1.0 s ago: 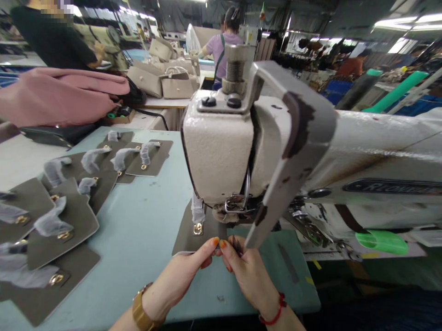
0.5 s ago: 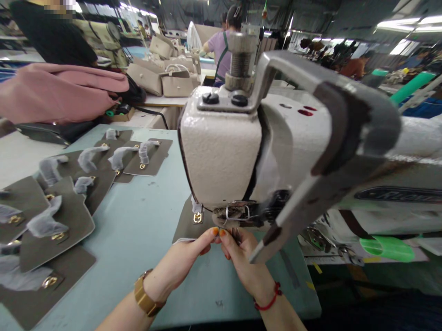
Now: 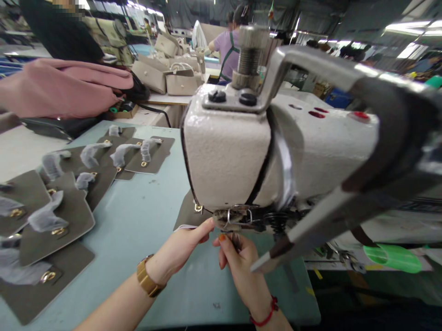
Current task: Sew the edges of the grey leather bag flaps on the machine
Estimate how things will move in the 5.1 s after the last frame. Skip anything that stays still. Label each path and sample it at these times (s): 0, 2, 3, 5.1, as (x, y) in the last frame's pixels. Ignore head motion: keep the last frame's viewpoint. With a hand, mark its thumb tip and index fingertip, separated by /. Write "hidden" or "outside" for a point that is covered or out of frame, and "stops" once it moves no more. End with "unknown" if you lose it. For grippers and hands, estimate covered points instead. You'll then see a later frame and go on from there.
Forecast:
grey leather bag flap with wrapped handle: hidden (172, 233) (162, 228) (180, 223)
small dark thread snips: (235, 242) (233, 237) (231, 257) (236, 235)
right hand: (222, 234)/(215, 248) (218, 228)/(221, 246) (219, 251)/(218, 265) (220, 223)/(208, 234)

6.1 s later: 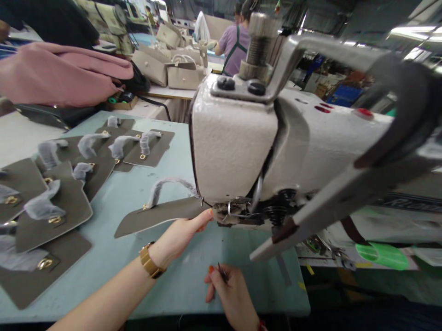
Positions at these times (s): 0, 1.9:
grey leather bag flap with wrapped handle: (166, 215) (189, 271)
small dark thread snips: (223, 274) (225, 235)
left hand: (208, 214)/(204, 228) (219, 211)/(225, 212)
right hand: (210, 263)/(204, 285) (214, 226)/(217, 243)

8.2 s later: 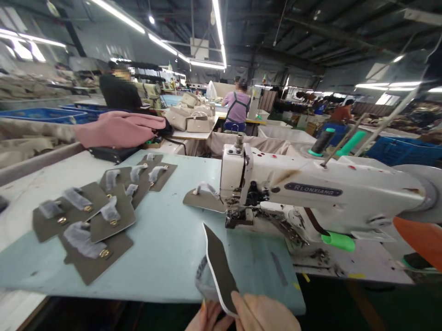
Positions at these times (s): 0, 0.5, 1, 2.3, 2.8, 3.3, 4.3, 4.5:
grey leather bag flap with wrapped handle: hidden (197, 266) (191, 242) (196, 240) (195, 243) (188, 234) (214, 201) (214, 202)
small dark thread snips: hidden hidden (228, 278) hidden hidden (213, 272) (235, 227) (234, 227)

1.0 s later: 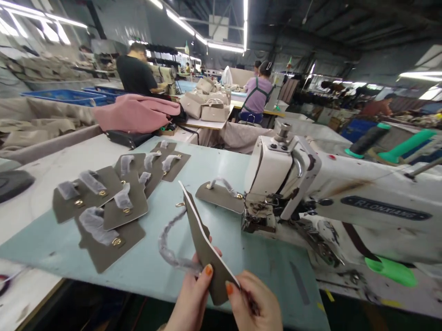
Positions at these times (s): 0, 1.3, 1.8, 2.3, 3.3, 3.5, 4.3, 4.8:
grey leather bag flap with wrapped handle: (206, 246) (212, 246) (210, 248) (203, 236) (233, 199) (232, 200) (231, 197) (232, 191)
small dark thread snips: (251, 303) hidden hidden (233, 292) (256, 234) stops
right hand: (229, 285)/(222, 296) (171, 307)/(187, 300) (167, 312)/(171, 299) (217, 280)/(213, 295) (247, 223)/(243, 242) (247, 224)/(244, 244) stops

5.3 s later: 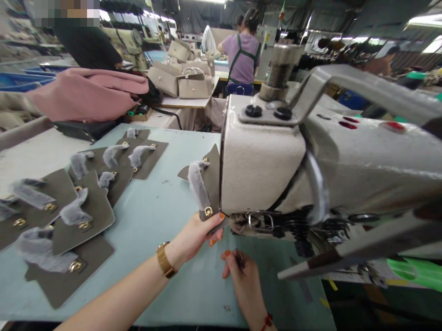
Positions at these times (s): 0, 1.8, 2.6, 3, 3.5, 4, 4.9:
grey leather bag flap with wrapped handle: (185, 173) (176, 199) hidden hidden hidden hidden hidden
grey leather bag flap with wrapped handle: (209, 184) (191, 235) (191, 235) (191, 235) (188, 243) (186, 235) (183, 236)
small dark thread snips: (240, 260) hidden (236, 276) (266, 268) (246, 258) (246, 251) (249, 256)
left hand: (225, 215)/(219, 233) (164, 189)/(175, 183) unknown
right hand: (230, 251)/(226, 274) (259, 272)/(257, 269) (227, 269)/(228, 255) (254, 257)/(249, 257) (235, 249)/(238, 270) (235, 240)/(237, 262) (236, 247)/(225, 276)

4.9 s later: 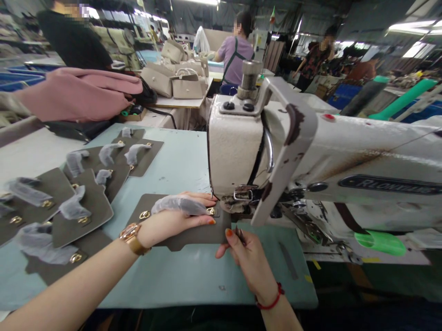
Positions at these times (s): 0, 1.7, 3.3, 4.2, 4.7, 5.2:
grey leather bag flap with wrapped handle: (181, 221) (183, 216) hidden (182, 213) (178, 212) (182, 211)
small dark thread snips: (240, 236) (240, 228) (243, 231) (239, 231) (240, 234) (241, 224)
right hand: (229, 228)/(219, 254) (228, 221)/(229, 245) (230, 224)/(223, 245) (227, 224)/(225, 248) (228, 225)/(227, 248) (229, 216)/(229, 237)

